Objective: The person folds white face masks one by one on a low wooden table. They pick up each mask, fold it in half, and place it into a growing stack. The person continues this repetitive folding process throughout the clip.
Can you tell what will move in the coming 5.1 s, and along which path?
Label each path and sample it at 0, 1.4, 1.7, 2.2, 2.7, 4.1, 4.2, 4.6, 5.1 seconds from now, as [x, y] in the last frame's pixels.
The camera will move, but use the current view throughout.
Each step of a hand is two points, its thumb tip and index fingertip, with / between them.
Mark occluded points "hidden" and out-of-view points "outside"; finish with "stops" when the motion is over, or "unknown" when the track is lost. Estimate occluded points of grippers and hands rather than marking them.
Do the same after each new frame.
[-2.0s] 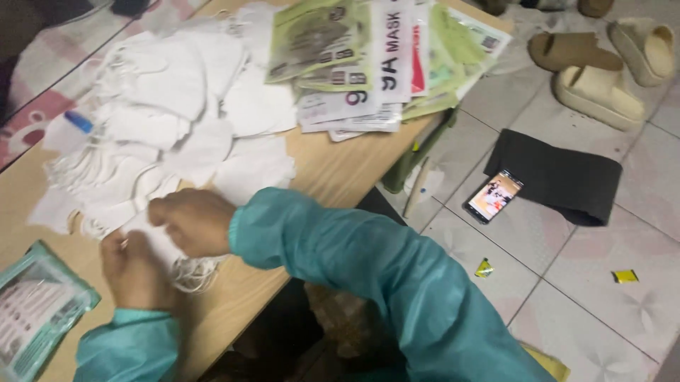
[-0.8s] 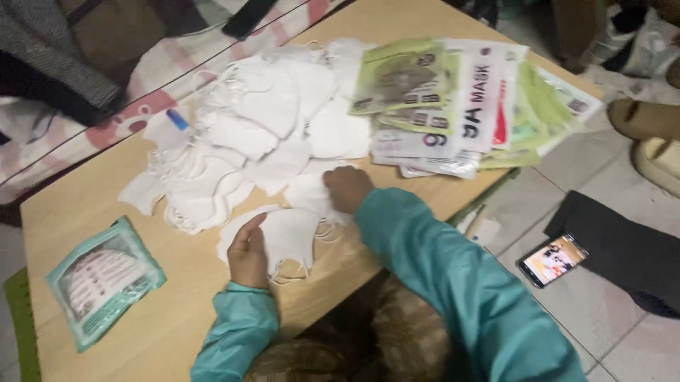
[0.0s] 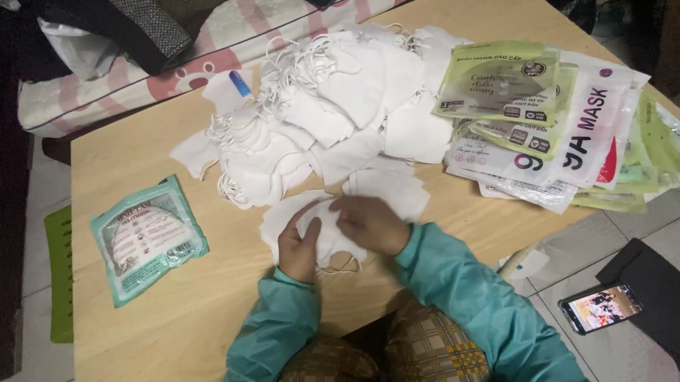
stack of white face masks: [327, 233] [350, 233] [345, 230] [351, 231] [349, 231] [340, 217] [340, 216] [348, 219] [349, 218]
white face mask: hidden [357, 222] [413, 183] [356, 224] hidden hidden hidden hidden hidden
white face mask: hidden hidden hidden hidden [382, 190] [408, 172] [405, 167] [350, 210] hidden
left hand: [316, 219]/[315, 201] [313, 215]/[318, 207] [308, 215]/[312, 206] [322, 216]/[321, 205] [322, 220]/[324, 209] [311, 212]/[304, 193] [313, 209]/[311, 196] [319, 202]/[320, 195] [320, 208]/[321, 194]
right hand: [340, 222]/[331, 209] [391, 194]/[379, 183] [457, 167]/[457, 154] [377, 202]/[366, 188] [405, 186]/[412, 174] [437, 163]/[438, 159] [439, 154]/[444, 149] [369, 177]/[366, 169] [398, 173]/[402, 163]

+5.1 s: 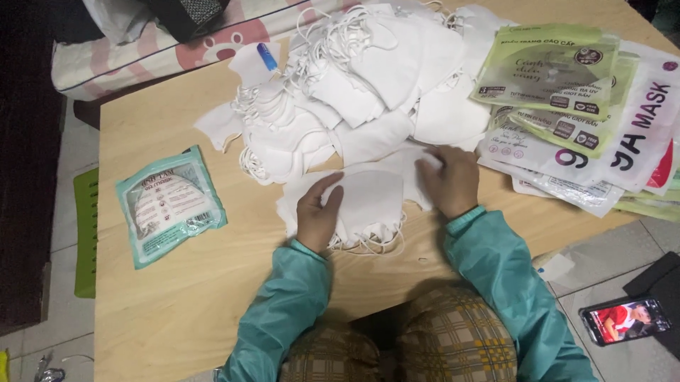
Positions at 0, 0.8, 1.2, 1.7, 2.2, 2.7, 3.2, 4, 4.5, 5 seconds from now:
stack of white face masks: [367, 202] [365, 205] [365, 208] [367, 200] [367, 198] [365, 198] [365, 201] [323, 177] [356, 193] [331, 184]
white face mask: [416, 175] [377, 184] [398, 173] [369, 192] hidden hidden hidden hidden hidden hidden
white face mask: hidden hidden hidden hidden [409, 182] [424, 142] [367, 191] hidden hidden hidden
left hand: [339, 189]/[340, 175] [338, 184]/[344, 179] [342, 184]/[348, 179] [342, 189]/[341, 182] [336, 183]/[339, 177] [337, 186]/[335, 173] [344, 187]/[335, 170] [307, 178]/[289, 165] [329, 181]/[330, 166] [302, 180]/[298, 173]
right hand: [422, 159]/[427, 150] [408, 158]/[402, 149] [436, 153]/[426, 142] [395, 162]/[391, 148] [400, 178]/[415, 146] [465, 147]/[466, 144] [389, 165]/[387, 151] [388, 171]/[393, 163] [382, 164]/[380, 158] [365, 198]/[374, 157]

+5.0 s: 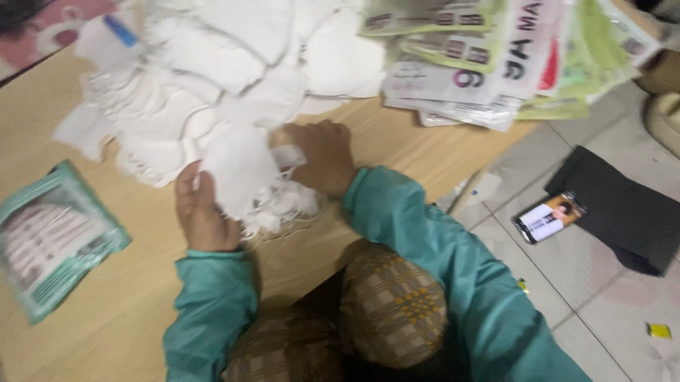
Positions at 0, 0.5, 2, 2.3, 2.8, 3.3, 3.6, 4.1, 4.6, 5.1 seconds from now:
stack of white face masks: [239, 172] [256, 176] [268, 182] [271, 186] [182, 190] [207, 188] [231, 178] [257, 181] [251, 178] [274, 180]
small pile of white face masks: hidden hidden hidden hidden [260, 201] [263, 177] [306, 167] [318, 164] [326, 139] [283, 150]
white face mask: hidden [294, 137] [295, 121] [270, 165] hidden hidden hidden hidden hidden hidden
left hand: [202, 176]/[196, 169] [217, 175]/[205, 162] [227, 172]/[240, 185] [231, 176]/[237, 178] [165, 206]/[169, 196] [179, 187]/[188, 163] [203, 180]/[194, 157] [225, 181]/[221, 166] [218, 179]/[208, 165] [232, 176]/[226, 163]
right hand: [284, 176]/[283, 129] [307, 123]/[312, 109] [323, 112]/[334, 106] [281, 149]/[288, 128] [242, 224]/[218, 178] [293, 191]/[268, 184] [290, 201]/[278, 137] [327, 151]/[334, 136] [351, 107]/[359, 79] [296, 120]/[294, 100]

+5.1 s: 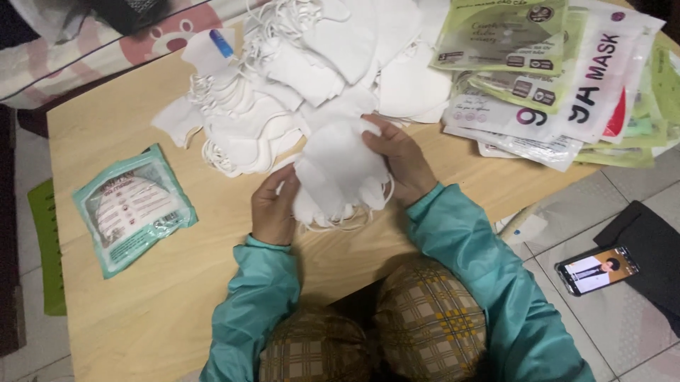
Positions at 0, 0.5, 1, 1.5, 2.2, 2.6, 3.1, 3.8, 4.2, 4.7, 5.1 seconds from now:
stack of white face masks: [331, 186] [319, 188] [326, 182] [325, 182] [325, 188] [327, 190] [278, 170] [236, 183] [268, 179] [300, 179] [299, 178]
small pile of white face masks: [345, 159] hidden hidden hidden hidden hidden [341, 199] [326, 194] [372, 168] [378, 156] [365, 176]
left hand: [295, 177]/[292, 164] [289, 174]/[289, 175] [278, 170]/[292, 170] [291, 174]/[298, 170] [305, 177]/[302, 166] [308, 180]/[291, 162] [250, 172]/[243, 163] [238, 185]/[238, 167] [248, 169]/[241, 158] [267, 179]/[255, 166] [266, 183]/[269, 165]
right hand: [362, 134]/[362, 117] [334, 173]/[340, 142] [359, 143]/[369, 135] [369, 140]/[375, 134] [338, 165]/[342, 154] [346, 158]/[349, 150] [316, 187]/[320, 155] [314, 210]/[320, 145] [363, 177]/[368, 128] [384, 159]/[390, 121] [374, 139]/[368, 134]

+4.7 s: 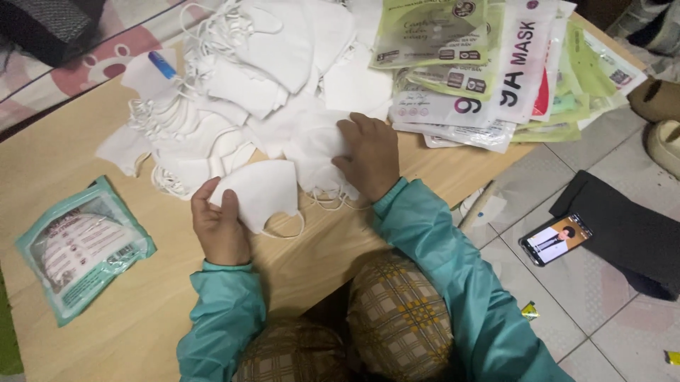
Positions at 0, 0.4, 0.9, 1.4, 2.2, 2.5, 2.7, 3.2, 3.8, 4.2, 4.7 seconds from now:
small pile of white face masks: [322, 159] [299, 181] stops
white face mask: hidden hidden [315, 164] [292, 148] [263, 197] hidden hidden hidden hidden hidden hidden
white face mask: hidden hidden hidden hidden hidden hidden [319, 168] [283, 198] [265, 199] hidden hidden
left hand: [226, 195]/[211, 184] [225, 200]/[224, 181] [223, 203]/[226, 185] [221, 204]/[220, 186] [231, 196]/[233, 188] [228, 199]/[202, 179] [229, 199]/[230, 187] [215, 196]/[225, 187] [221, 197]/[215, 185] stops
right hand: [340, 161]/[340, 123] [328, 142]/[322, 138] [331, 153]/[325, 141] [316, 137]/[311, 132] [280, 176]/[273, 163] [319, 174]/[319, 144] [325, 170]/[322, 151] [282, 164]/[279, 160] [323, 174]/[320, 147] [320, 172]/[323, 149] [324, 179]/[323, 165]

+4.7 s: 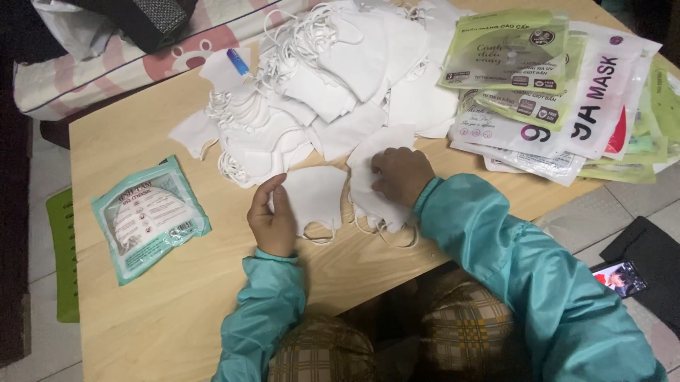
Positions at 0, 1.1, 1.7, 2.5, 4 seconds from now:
stack of white face masks: [314, 194] [323, 199] [321, 197] [329, 215] [321, 195]
white face mask: hidden hidden [377, 178] [340, 217] [325, 183]
left hand: [277, 190]/[282, 178] [293, 190]/[291, 176] [289, 189]/[285, 176] [300, 191]/[308, 185] [281, 183]/[283, 171]
right hand: [376, 185]/[376, 171] [377, 182]/[376, 158] [387, 171]/[384, 163] [328, 186]/[326, 182] [360, 156]/[352, 157]

